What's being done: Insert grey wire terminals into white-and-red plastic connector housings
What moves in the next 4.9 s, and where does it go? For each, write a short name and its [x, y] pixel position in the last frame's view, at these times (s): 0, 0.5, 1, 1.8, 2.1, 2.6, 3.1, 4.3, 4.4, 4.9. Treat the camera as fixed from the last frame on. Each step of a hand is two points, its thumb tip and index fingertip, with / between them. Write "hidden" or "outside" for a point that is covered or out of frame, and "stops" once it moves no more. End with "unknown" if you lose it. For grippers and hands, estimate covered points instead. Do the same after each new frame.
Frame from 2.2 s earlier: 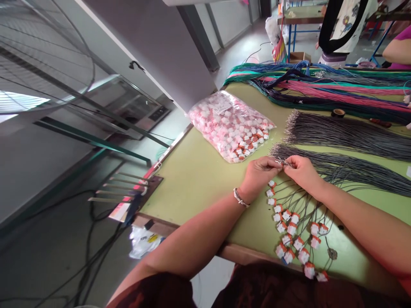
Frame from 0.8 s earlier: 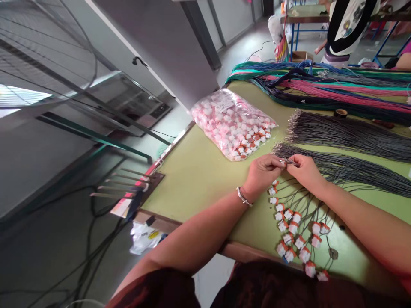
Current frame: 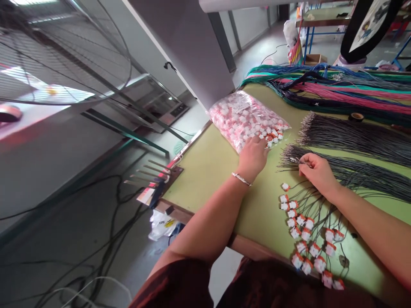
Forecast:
white-and-red connector housing: hidden [263, 150] [285, 160] [290, 164] [290, 164] [292, 166] [293, 167] [285, 185] stops
white-and-red connector housing: hidden hidden hidden hidden hidden hidden hidden [265, 148] [266, 147] [288, 166]
left hand: [267, 149]/[268, 148] [269, 149]/[275, 147] [289, 166]/[289, 158] [292, 166]/[288, 162] [292, 166]/[289, 164] [294, 166]/[290, 164] [295, 168]/[291, 166] [266, 150]/[269, 145] [271, 151]/[275, 143] [290, 160]/[288, 164]

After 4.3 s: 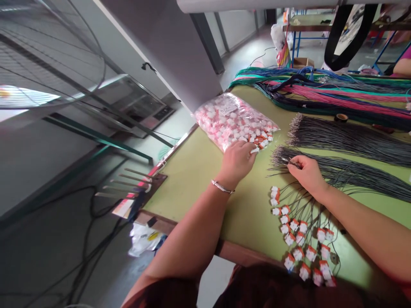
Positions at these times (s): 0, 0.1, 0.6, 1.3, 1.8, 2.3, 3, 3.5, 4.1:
white-and-red connector housing: [254, 151] [255, 150] [276, 167] [278, 169] [278, 167] [278, 168] [278, 176] [273, 186] [273, 186]
small bunch of grey wires with terminals: [293, 163] [293, 165] [292, 168] [290, 172] [291, 170] [290, 171] [293, 165] stops
left hand: [255, 153]/[258, 147] [260, 153]/[264, 145] [279, 162]/[278, 165] [283, 167]/[281, 168] [281, 165]/[278, 169] [283, 168]/[280, 170] [287, 180]/[284, 181] [258, 154]/[261, 152] [256, 152]/[260, 150]

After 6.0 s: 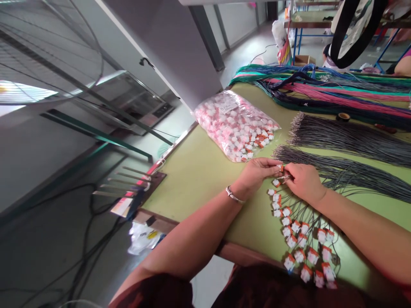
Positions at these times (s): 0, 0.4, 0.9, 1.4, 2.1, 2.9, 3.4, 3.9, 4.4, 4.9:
white-and-red connector housing: [281, 169] [280, 166] [279, 172] [276, 188] stops
white-and-red connector housing: hidden hidden hidden [253, 151] [278, 166] [279, 166] [281, 169] stops
small bunch of grey wires with terminals: [290, 176] [292, 170] [292, 166] [292, 162] [295, 166] [295, 166] [294, 168] stops
left hand: [283, 169]/[283, 164] [282, 168]/[283, 164] [284, 176]/[284, 172] [252, 154]/[250, 154] [280, 165]/[279, 161] [280, 165]/[281, 163] [283, 169]/[283, 167] [284, 172]/[284, 170] stops
right hand: [286, 174]/[285, 175] [289, 173]/[288, 171] [287, 167]/[288, 169] [289, 165]/[285, 161] [290, 168]/[290, 169] [291, 170]/[292, 170] [290, 171]/[291, 172] stops

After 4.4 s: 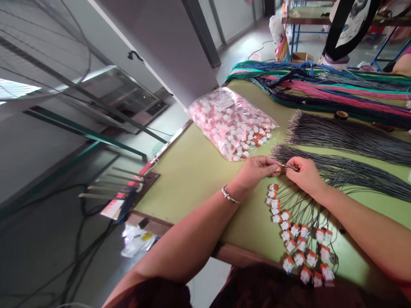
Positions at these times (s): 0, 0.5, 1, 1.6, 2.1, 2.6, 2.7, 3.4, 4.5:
white-and-red connector housing: [279, 169] [281, 171] [281, 171] [281, 169] [281, 173] [267, 192] stops
white-and-red connector housing: hidden hidden hidden hidden hidden [249, 152] [248, 150] [272, 159] [276, 168]
left hand: [282, 168]/[280, 167] [284, 170]/[282, 170] [285, 173]/[283, 169] [283, 169]/[282, 166] [286, 175]/[284, 173] [252, 155]/[253, 155] [247, 155]/[249, 156] [272, 160]/[274, 158] [279, 166]/[276, 164]
right hand: [287, 171]/[288, 173] [287, 173]/[287, 173] [288, 172]/[288, 172] [289, 171]/[288, 171] [286, 171]/[287, 172] [288, 164]/[283, 161] [287, 165]/[285, 164] [286, 167]/[287, 170] [288, 172]/[286, 171]

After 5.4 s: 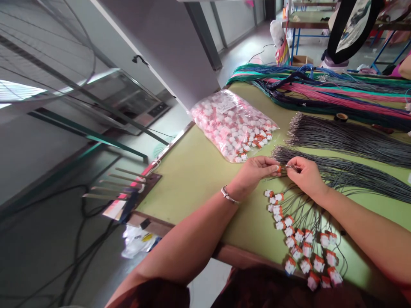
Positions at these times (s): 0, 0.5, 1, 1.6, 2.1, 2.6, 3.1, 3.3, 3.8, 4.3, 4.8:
white-and-red connector housing: [280, 169] [283, 171] [275, 175] [269, 200] stops
white-and-red connector housing: hidden hidden hidden [244, 156] [248, 153] [275, 166] [277, 167] [279, 169] [280, 170] [284, 169] [284, 172]
small bunch of grey wires with terminals: [293, 168] [292, 170] [292, 168] [278, 174] [288, 167] [293, 167] [292, 168] [292, 169] [292, 169] [294, 167] [292, 170]
left hand: [281, 168]/[279, 166] [285, 172]/[282, 169] [280, 180]/[280, 177] [245, 151]/[244, 158] [245, 155]/[249, 152] [276, 165]/[276, 161] [279, 170]/[280, 165] [281, 172]/[280, 167] [281, 171]/[280, 167] [283, 171]/[285, 170] [286, 174]/[285, 172]
right hand: [288, 170]/[287, 170] [287, 172]/[287, 173] [286, 166]/[286, 170] [277, 176]/[275, 177] [282, 169]/[279, 170] [288, 168]/[287, 171] [289, 171]/[286, 174] stops

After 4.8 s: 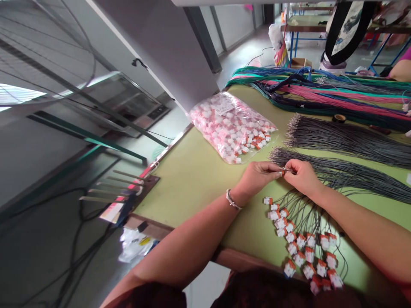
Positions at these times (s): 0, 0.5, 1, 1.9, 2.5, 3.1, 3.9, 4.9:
white-and-red connector housing: [282, 173] [269, 193] [269, 193] [269, 193] [269, 193] [269, 193] hidden hidden
white-and-red connector housing: hidden hidden [249, 147] [275, 171] [279, 172] [280, 174] [269, 195] [269, 195]
left hand: [284, 175]/[284, 173] [266, 175]/[269, 177] [245, 156]/[251, 154] [278, 163]/[279, 168] [281, 169]/[279, 169] [282, 171]/[280, 171] [238, 162]/[242, 163] [268, 152]/[268, 152]
right hand: [285, 173]/[287, 175] [283, 169]/[281, 170] [285, 172]/[286, 173] [287, 174]/[286, 174] [284, 174]/[283, 174] [284, 176]/[285, 177] [285, 170]/[278, 166] [285, 171]/[284, 174]

